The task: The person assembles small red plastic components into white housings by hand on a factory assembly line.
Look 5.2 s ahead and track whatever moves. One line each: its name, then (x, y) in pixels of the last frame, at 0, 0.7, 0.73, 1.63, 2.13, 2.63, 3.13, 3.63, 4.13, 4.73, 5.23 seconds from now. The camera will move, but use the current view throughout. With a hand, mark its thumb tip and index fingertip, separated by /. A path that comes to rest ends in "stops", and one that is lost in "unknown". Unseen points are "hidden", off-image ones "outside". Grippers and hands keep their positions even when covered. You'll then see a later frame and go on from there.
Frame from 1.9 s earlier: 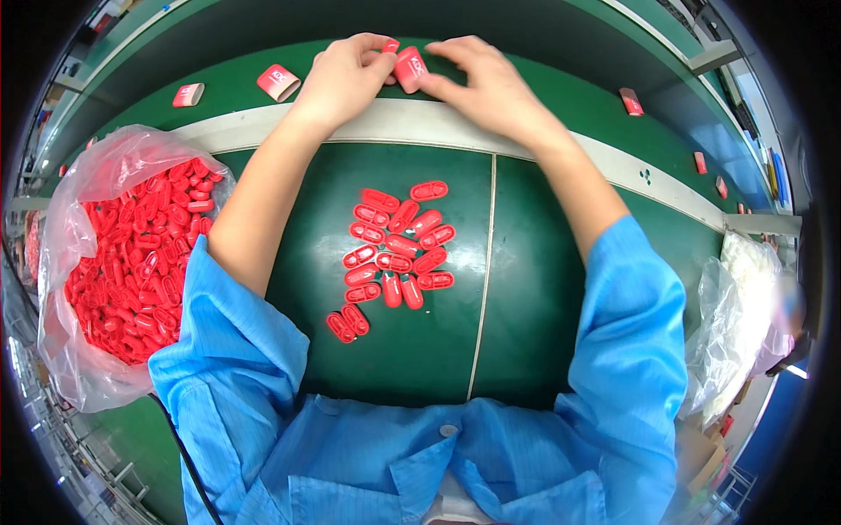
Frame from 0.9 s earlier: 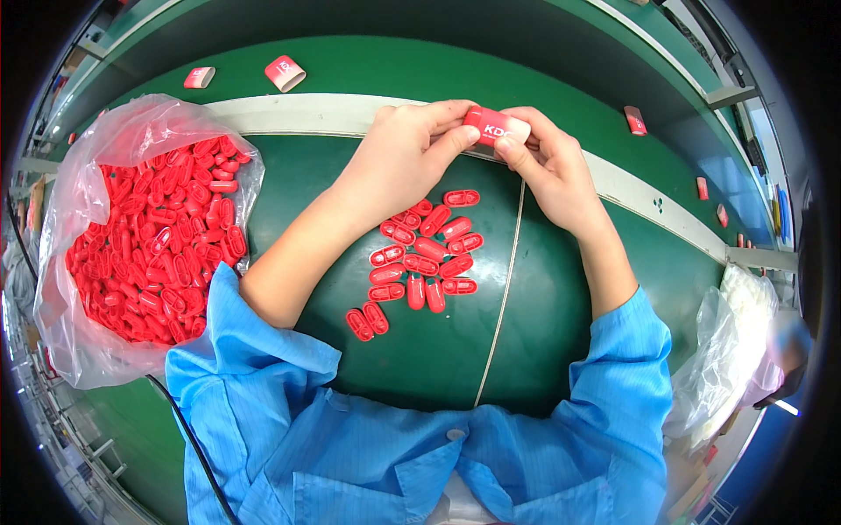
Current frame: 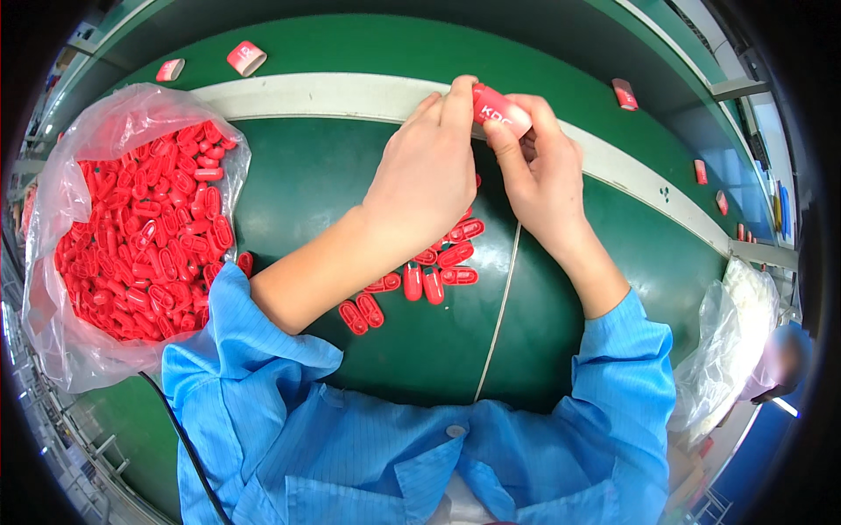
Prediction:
red and white KDC housing: (502, 112) (174, 77) stops
red and white KDC housing: (624, 94) (615, 85) (610, 88) (508, 128) (510, 130) (507, 127) (524, 90) (460, 55) (465, 50) (503, 88) (501, 96)
red and white KDC housing: (700, 172) (700, 172) (700, 172) (700, 172) (700, 172) (700, 172) (700, 172) (653, 128) (513, 156) (501, 168) (501, 168)
red plastic cap: (459, 185) (459, 185) (459, 185) (475, 115) (480, 123) hidden hidden hidden hidden hidden hidden
left hand: (465, 128)/(468, 84) (448, 101)/(441, 78) (460, 137)/(450, 115) (479, 131)/(476, 106) (481, 140)/(481, 122) (481, 144)/(475, 102) (495, 89)/(494, 74) (441, 46)/(434, 26) (444, 55)/(429, 38) (474, 87)/(477, 79) (472, 99)/(468, 84)
right hand: (490, 125)/(500, 109) (596, 90)/(607, 75) (591, 94)/(600, 82) (503, 133)/(488, 118) (506, 141)/(495, 122) (503, 136)/(497, 116) (517, 98)/(518, 82) (649, 115)/(657, 105) (507, 131)/(502, 138) (500, 96)/(491, 96) (495, 105)/(494, 103)

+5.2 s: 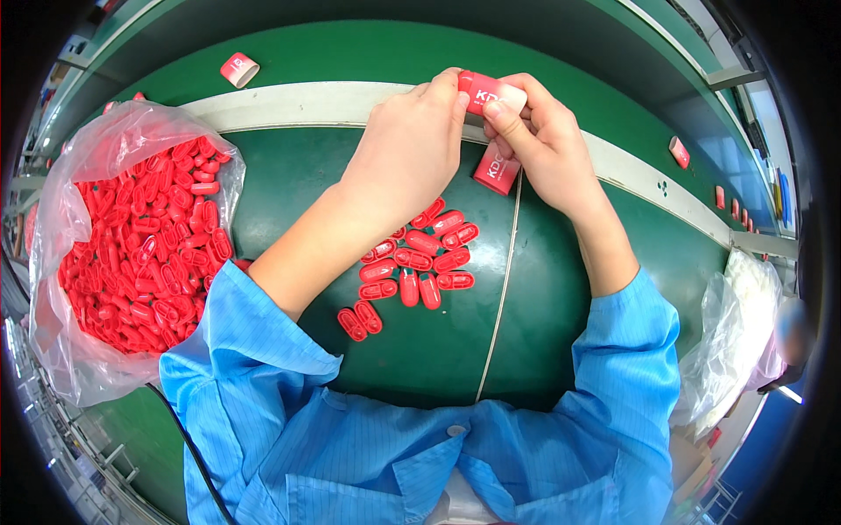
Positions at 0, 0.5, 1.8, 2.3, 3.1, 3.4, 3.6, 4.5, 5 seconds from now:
red and white KDC housing: (493, 96) (497, 90) (493, 98) (440, 38) (230, 56) stops
red and white KDC housing: (498, 168) (498, 168) (498, 168) (498, 168) (510, 111) (500, 113) (494, 120) (500, 124) (441, 41)
red and white KDC housing: (679, 151) (679, 151) (679, 151) (679, 151) (679, 151) (679, 151) (679, 151) (679, 151) (615, 132)
red plastic cap: (405, 194) (405, 194) (405, 194) (405, 194) (458, 103) (462, 100) (464, 107) hidden hidden
left hand: (464, 99)/(460, 82) (468, 86)/(471, 77) (476, 97)/(469, 91) (449, 37)/(444, 27) (462, 119)/(467, 101) (465, 112)/(470, 76) (466, 122)/(463, 98) (469, 129)/(473, 95) (431, 35)/(424, 23)
right hand: (489, 104)/(488, 102) (493, 102)/(491, 95) (494, 106)/(494, 102) (497, 75)/(508, 65) (514, 119)/(504, 104) (503, 122)/(494, 105) (499, 128)/(492, 108) (491, 135)/(486, 115) (545, 67)/(549, 42)

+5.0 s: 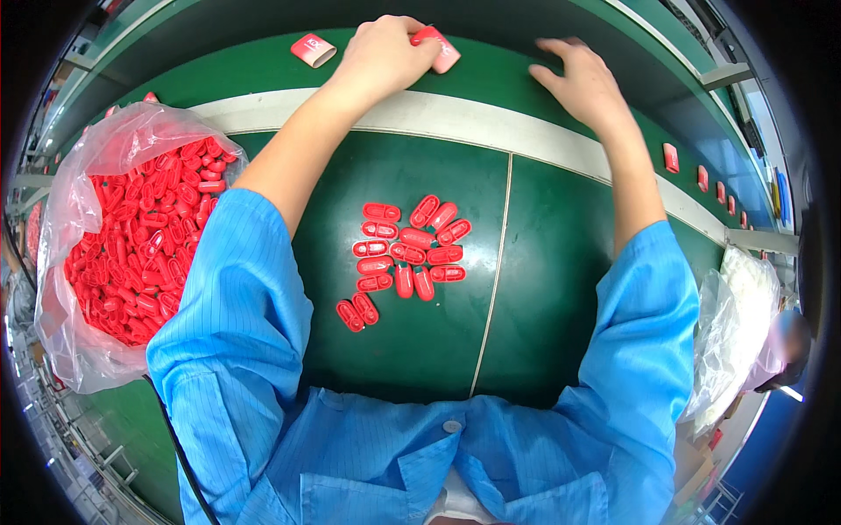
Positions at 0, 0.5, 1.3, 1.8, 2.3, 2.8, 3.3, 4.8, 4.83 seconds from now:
red and white KDC housing: (435, 49) (256, 63) stops
red and white KDC housing: (569, 118) (529, 119) (477, 139) (491, 122) (488, 108) (487, 114) (496, 115) (371, 49) (371, 49)
red and white KDC housing: (670, 157) (670, 157) (670, 157) (670, 157) (670, 157) (670, 157) (670, 157) (480, 129) (480, 130)
red plastic cap: (424, 210) (425, 212) (401, 83) (429, 85) (459, 89) (460, 104) hidden hidden hidden
red plastic cap: (443, 215) (443, 215) (443, 215) (443, 215) (443, 215) (443, 215) hidden (454, 120) (456, 121)
left hand: (426, 43)/(420, 31) (418, 210)/(442, 197) (439, 145)/(448, 130) (396, 76)/(387, 66) (459, 99)/(459, 84) (458, 116)/(458, 94) (462, 118)/(456, 85) (458, 135)/(460, 111) (458, 135)/(461, 110)
right hand: (535, 72)/(539, 47) (530, 120)/(540, 110) (482, 145)/(477, 133) (491, 133)/(485, 123) (490, 118)/(480, 106) (491, 126)/(487, 104) (486, 122)/(491, 102) (486, 137)/(481, 121) (486, 138)/(482, 121)

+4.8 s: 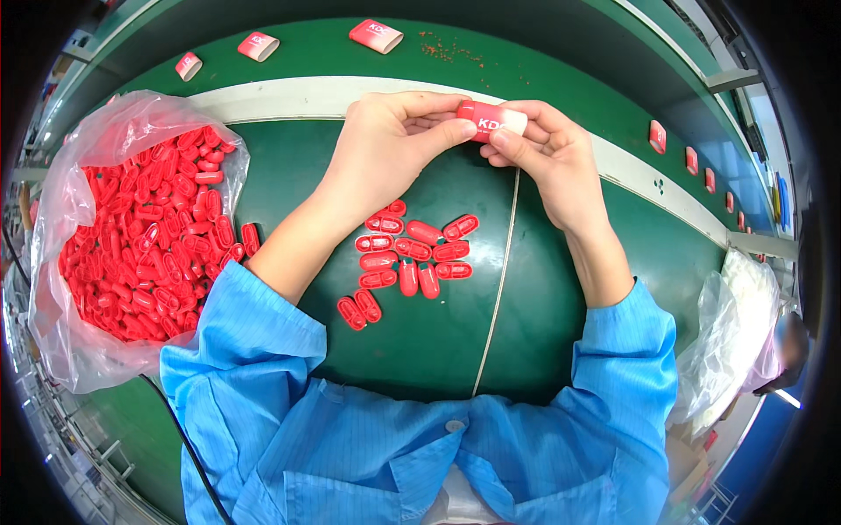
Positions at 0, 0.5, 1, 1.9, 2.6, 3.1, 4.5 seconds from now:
red and white KDC housing: (495, 123) (493, 129) (519, 81) (380, 30) stops
red and white KDC housing: (657, 136) (657, 136) (657, 136) (581, 130) (502, 104) (498, 111) (335, 32)
red and white KDC housing: (691, 160) (691, 160) (691, 160) (691, 160) (691, 160) (691, 160) (592, 122)
red plastic cap: (393, 207) (393, 207) (393, 207) (439, 140) (468, 89) (470, 99) hidden
red plastic cap: (384, 224) (384, 224) (384, 224) (384, 224) (384, 224) (384, 224) (404, 216)
left hand: (467, 128)/(470, 102) (467, 134)/(471, 105) (490, 67)/(486, 49) (448, 157)/(454, 134) (464, 102)/(465, 82) (465, 116)/(465, 90) (387, 223)/(413, 213)
right hand: (496, 132)/(492, 114) (493, 139)/(492, 118) (510, 96)/(514, 77) (580, 106)/(567, 105) (503, 106)/(495, 97) (503, 118)/(496, 99) (583, 120)/(578, 99)

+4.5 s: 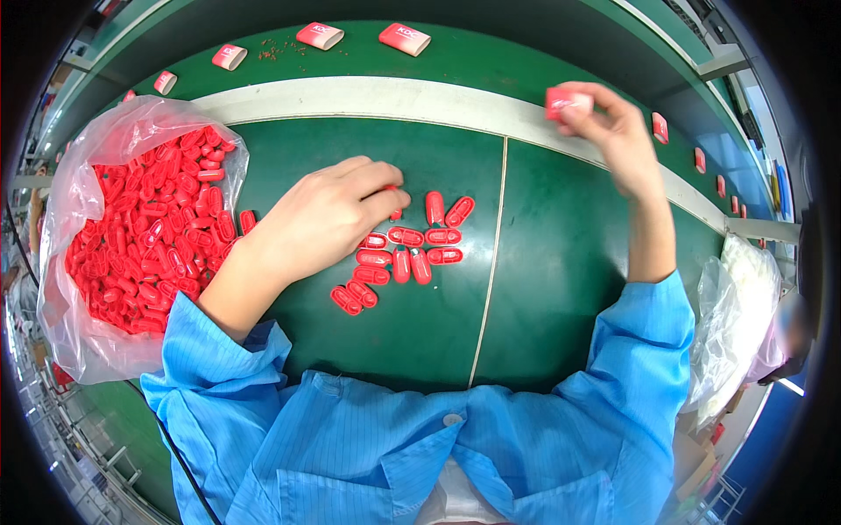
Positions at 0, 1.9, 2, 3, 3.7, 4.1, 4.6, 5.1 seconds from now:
red and white KDC housing: (568, 105) (438, 45) (433, 43) (369, 38) stops
red and white KDC housing: (660, 127) hidden hidden (546, 102) (481, 95) (480, 101) (480, 108) (483, 101)
red plastic cap: (435, 207) (435, 207) (435, 207) hidden (444, 90) (452, 96) (455, 103) hidden
red plastic cap: (460, 211) (460, 211) (460, 211) (460, 211) (460, 211) (460, 211) (460, 211) (455, 188)
left hand: (380, 213)/(404, 202) (428, 46)/(422, 33) (425, 39)/(418, 28) (465, 204)/(496, 186) (454, 104)/(455, 80) (451, 110)/(453, 89) (457, 119)/(456, 93) (456, 118)/(454, 77)
right hand: (566, 108)/(562, 89) (574, 60)/(577, 46) (602, 68)/(605, 54) (539, 101)/(533, 88) (483, 100)/(477, 88) (483, 107)/(474, 94) (485, 114)/(480, 97) (478, 107)/(479, 90)

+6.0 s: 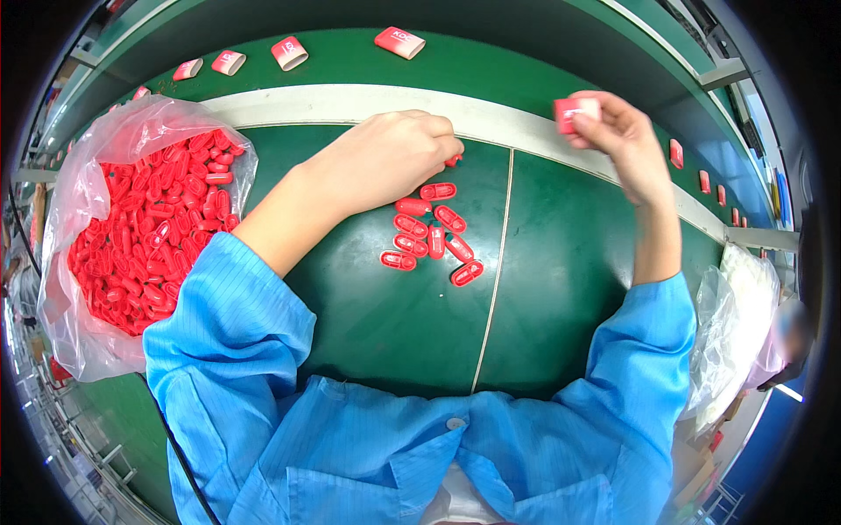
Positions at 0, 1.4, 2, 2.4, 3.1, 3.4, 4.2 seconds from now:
red and white KDC housing: (576, 114) (494, 120) (486, 127) (486, 125) (480, 132) (482, 135) (417, 56)
red and white KDC housing: (675, 154) (675, 154) (675, 154) (675, 154) (675, 154) (675, 154) (614, 112)
red plastic cap: (453, 159) (441, 113) (453, 118) (459, 119) hidden hidden hidden
left hand: (439, 165)/(455, 151) (429, 102)/(443, 89) (453, 131)/(463, 115) (458, 136)/(464, 119) (457, 146)/(455, 108) (460, 147)/(451, 115) (398, 119)/(413, 95)
right hand: (577, 116)/(573, 99) (498, 123)/(491, 111) (482, 135)/(479, 115) (485, 137)/(480, 116) (478, 143)/(476, 124) (478, 144)/(476, 125) (609, 105)/(612, 102)

